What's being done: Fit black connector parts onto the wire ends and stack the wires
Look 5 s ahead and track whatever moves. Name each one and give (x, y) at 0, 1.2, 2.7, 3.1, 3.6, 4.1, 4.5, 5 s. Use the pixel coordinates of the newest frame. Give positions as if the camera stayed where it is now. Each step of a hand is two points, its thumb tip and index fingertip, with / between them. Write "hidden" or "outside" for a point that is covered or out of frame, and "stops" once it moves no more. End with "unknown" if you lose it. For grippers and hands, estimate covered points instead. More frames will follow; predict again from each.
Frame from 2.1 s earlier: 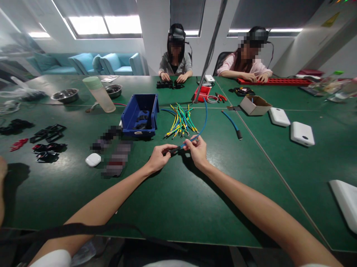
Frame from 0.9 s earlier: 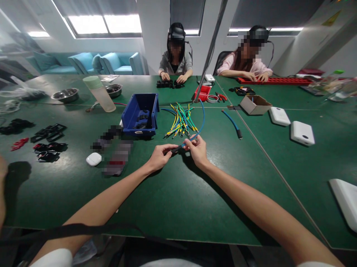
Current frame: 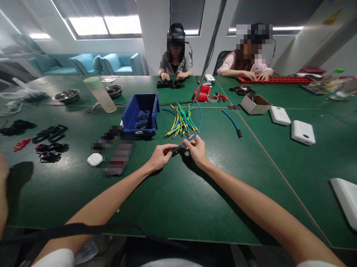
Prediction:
blue wire: (201, 123) (199, 124) (197, 120) (209, 131) (210, 132) (210, 132) (211, 132) (189, 116)
right hand: (185, 140)/(189, 139) (184, 141)/(188, 140) (182, 143)/(186, 140) (181, 144)/(183, 141) (178, 148)/(183, 142) (179, 148)/(183, 141) (178, 148)/(179, 141) (176, 150)/(176, 147)

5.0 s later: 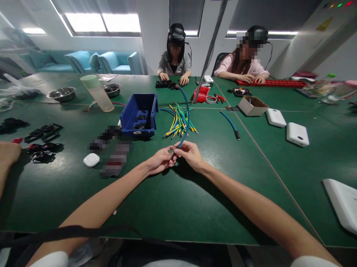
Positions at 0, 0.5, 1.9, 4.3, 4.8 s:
blue wire: (188, 117) (198, 118) hidden (232, 120) (232, 120)
black connector sleeve: (175, 151) (190, 141) hidden (234, 135) (234, 135)
left hand: (176, 157)/(178, 150) (173, 146)/(168, 147) (168, 151)/(167, 152) stops
right hand: (174, 151)/(174, 148) (190, 136)/(190, 135) unknown

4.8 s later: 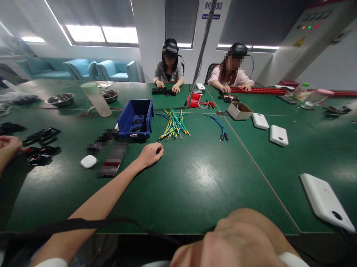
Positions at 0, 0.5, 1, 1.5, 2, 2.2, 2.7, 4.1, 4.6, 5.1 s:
black connector sleeve: hidden hidden hidden hidden hidden hidden hidden (144, 134) (156, 143) (157, 147)
left hand: (162, 151)/(162, 152) (137, 120)/(137, 118) (142, 130)/(142, 126) (143, 126)/(142, 124) (141, 125)/(142, 123) (140, 124)/(141, 123) (140, 123)/(140, 121) (148, 133)/(145, 131) (159, 146)/(160, 142) (160, 148)/(162, 145)

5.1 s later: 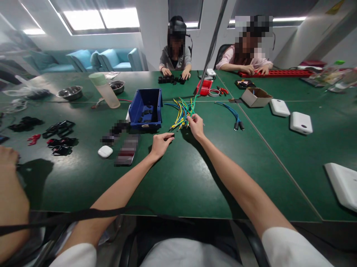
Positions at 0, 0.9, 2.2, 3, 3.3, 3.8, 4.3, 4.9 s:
yellow-green wire: (195, 103) (199, 122) (207, 129) (211, 130) (211, 131) (216, 127) stops
black connector sleeve: (170, 137) (173, 141) (179, 149) (180, 145) stops
left hand: (174, 138)/(175, 135) (177, 143)/(178, 141) (181, 150)/(183, 150) (184, 148)/(186, 144) (181, 145)/(182, 144) (183, 147)/(183, 144) stops
right hand: (188, 117)/(191, 121) (193, 136)/(196, 139) (192, 139)/(195, 141) (194, 138)/(197, 140) (194, 139)/(196, 140) (192, 140)/(194, 141) (192, 141)/(193, 142) (190, 142)/(192, 143)

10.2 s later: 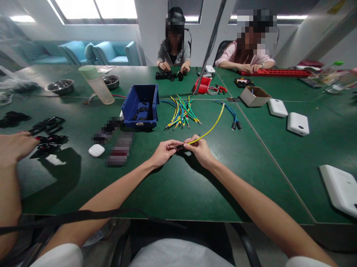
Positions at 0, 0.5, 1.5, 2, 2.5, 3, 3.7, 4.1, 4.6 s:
yellow-green wire: (212, 128) (211, 129) (219, 125) (213, 124) (210, 122) (211, 125) (200, 124) (200, 112) (228, 102)
black connector sleeve: (180, 147) (180, 147) (185, 149) (187, 150) (186, 151) (181, 151) (183, 152) (192, 144) (224, 130)
left hand: (179, 152)/(183, 145) (180, 151)/(183, 144) (186, 155)/(188, 147) (186, 154)/(187, 151) (186, 155)/(184, 154) (183, 155)/(181, 156) (182, 157)/(185, 156) (183, 156)/(188, 155) (182, 158)/(187, 158)
right hand: (184, 145)/(189, 144) (185, 144)/(190, 144) (186, 142)/(192, 141) (185, 143)/(188, 141) (185, 144)/(189, 128) (183, 146)/(188, 130) (182, 148)/(188, 133) (193, 139)/(199, 123) (224, 125)/(231, 109)

